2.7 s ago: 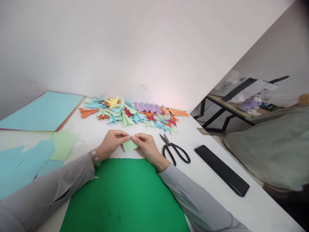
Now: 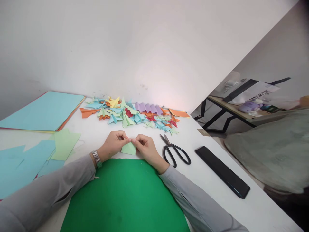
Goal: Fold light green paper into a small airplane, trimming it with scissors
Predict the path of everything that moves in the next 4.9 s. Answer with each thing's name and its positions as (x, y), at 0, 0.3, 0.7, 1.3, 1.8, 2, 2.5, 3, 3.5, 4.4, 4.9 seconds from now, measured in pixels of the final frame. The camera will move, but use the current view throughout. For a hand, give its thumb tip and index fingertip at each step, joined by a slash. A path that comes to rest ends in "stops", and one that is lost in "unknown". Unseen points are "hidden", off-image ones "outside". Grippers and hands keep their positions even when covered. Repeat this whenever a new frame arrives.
small folded light green paper: (129, 148) (127, 140) (129, 144) (136, 138) (137, 138) (137, 139) (136, 140) (133, 146) stops
left hand: (133, 140)/(127, 143) (129, 134)/(120, 138) (130, 136)/(125, 137) (133, 138)/(131, 143) (134, 143)/(129, 135) (134, 142)/(129, 137) (133, 140)/(130, 141) (133, 139)/(129, 142) (133, 141)/(130, 141) (135, 143)/(131, 142) (134, 140)/(132, 143)
right hand: (131, 139)/(136, 146) (136, 134)/(140, 146) (134, 138)/(136, 133) (141, 132)/(134, 134) (134, 136)/(136, 138) (133, 137)/(136, 138) (133, 137)/(133, 132) (133, 137)/(136, 138) (133, 138)/(133, 136) (135, 135)/(137, 139) (134, 136)/(137, 140)

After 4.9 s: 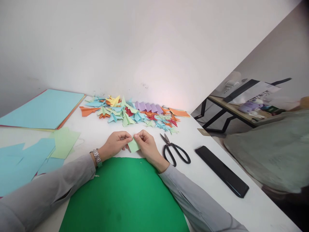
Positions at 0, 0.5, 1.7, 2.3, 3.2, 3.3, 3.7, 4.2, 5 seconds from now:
small folded light green paper: (133, 146) (133, 147) (133, 140) (128, 135) (131, 135) (131, 136) (132, 138) (131, 137) (131, 131)
left hand: (134, 139)/(132, 142) (133, 139)/(132, 144) (131, 135)/(133, 133) (125, 130)/(125, 129) (131, 133)/(125, 138) (131, 133)/(125, 138) (133, 139)/(127, 142) (130, 131)/(123, 142) (131, 132)/(122, 140)
right hand: (134, 135)/(137, 139) (134, 135)/(137, 141) (136, 133)/(137, 137) (131, 140)/(132, 132) (133, 136)/(135, 143) (134, 135)/(136, 144) (132, 136)/(133, 143) (133, 135)/(135, 147) (133, 136)/(132, 146)

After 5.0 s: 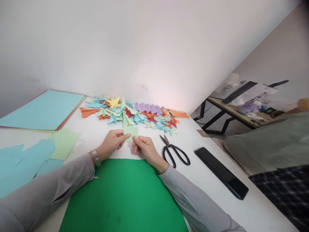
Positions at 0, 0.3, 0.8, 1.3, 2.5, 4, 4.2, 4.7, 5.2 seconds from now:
small folded light green paper: (131, 133) (134, 137) (132, 135) (129, 142) (128, 138) (128, 138) (129, 137) (131, 140) (130, 148)
left hand: (131, 133)/(122, 142) (133, 137)/(124, 146) (129, 131)/(122, 143) (132, 134)/(125, 144) (129, 134)/(129, 129) (131, 137)/(121, 133) (133, 140)/(122, 133) (136, 141)/(130, 138) (132, 135)/(128, 144)
right hand: (133, 137)/(132, 148) (134, 136)/(135, 149) (131, 139)/(136, 146) (125, 148)/(132, 156) (133, 134)/(133, 141) (128, 133)/(133, 140) (127, 134)/(134, 139) (133, 129)/(136, 139) (129, 133)/(133, 143)

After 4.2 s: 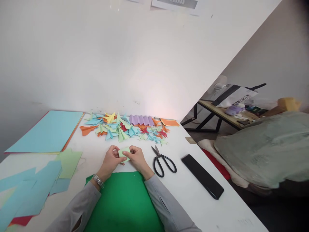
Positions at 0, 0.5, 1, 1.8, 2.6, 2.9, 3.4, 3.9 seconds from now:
small folded light green paper: (125, 153) (126, 157) (126, 164) (125, 161) (122, 151) (123, 147) stops
left hand: (128, 157)/(119, 151) (130, 158)/(126, 155) (127, 153)/(124, 160) (126, 151)/(118, 162) (126, 152)/(125, 150) (126, 152)/(121, 142) (124, 151)/(121, 147) (124, 153)/(121, 147)
right hand: (123, 152)/(129, 154) (128, 146)/(131, 154) (125, 151)/(129, 159) (126, 149)/(129, 157) (128, 147)/(128, 157) (129, 145)/(129, 154) (131, 144)/(128, 151) (129, 147)/(128, 151)

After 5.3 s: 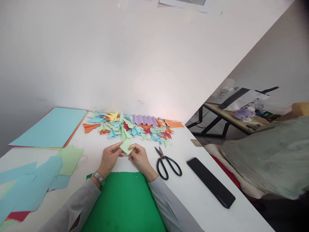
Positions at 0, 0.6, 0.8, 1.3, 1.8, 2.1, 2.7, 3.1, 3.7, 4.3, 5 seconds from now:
left hand: (123, 148)/(124, 142) (124, 150)/(124, 145) (124, 149)/(124, 148) (122, 149)/(123, 147) (123, 149)/(124, 147) (123, 149)/(124, 148) (126, 151)/(126, 148) (127, 151)/(126, 149) (126, 150)/(125, 147) (127, 151)/(126, 150) (128, 150)/(125, 151)

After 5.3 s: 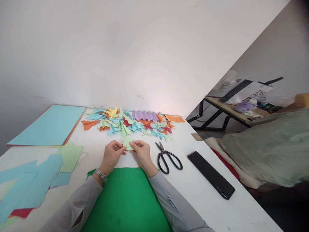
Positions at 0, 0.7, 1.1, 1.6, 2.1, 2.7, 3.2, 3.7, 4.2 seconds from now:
left hand: (128, 146)/(122, 147) (126, 146)/(121, 146) (126, 144)/(121, 145) (131, 147)/(130, 151) (131, 147)/(129, 151) (132, 149)/(129, 155) (133, 149)/(131, 154) stops
right hand: (130, 142)/(131, 143) (131, 142)/(136, 140) (131, 142)/(136, 140) (129, 144)/(134, 141) (129, 144)/(133, 141) (128, 144)/(130, 152) (130, 142)/(130, 152) (131, 142)/(130, 151) (131, 141)/(130, 149)

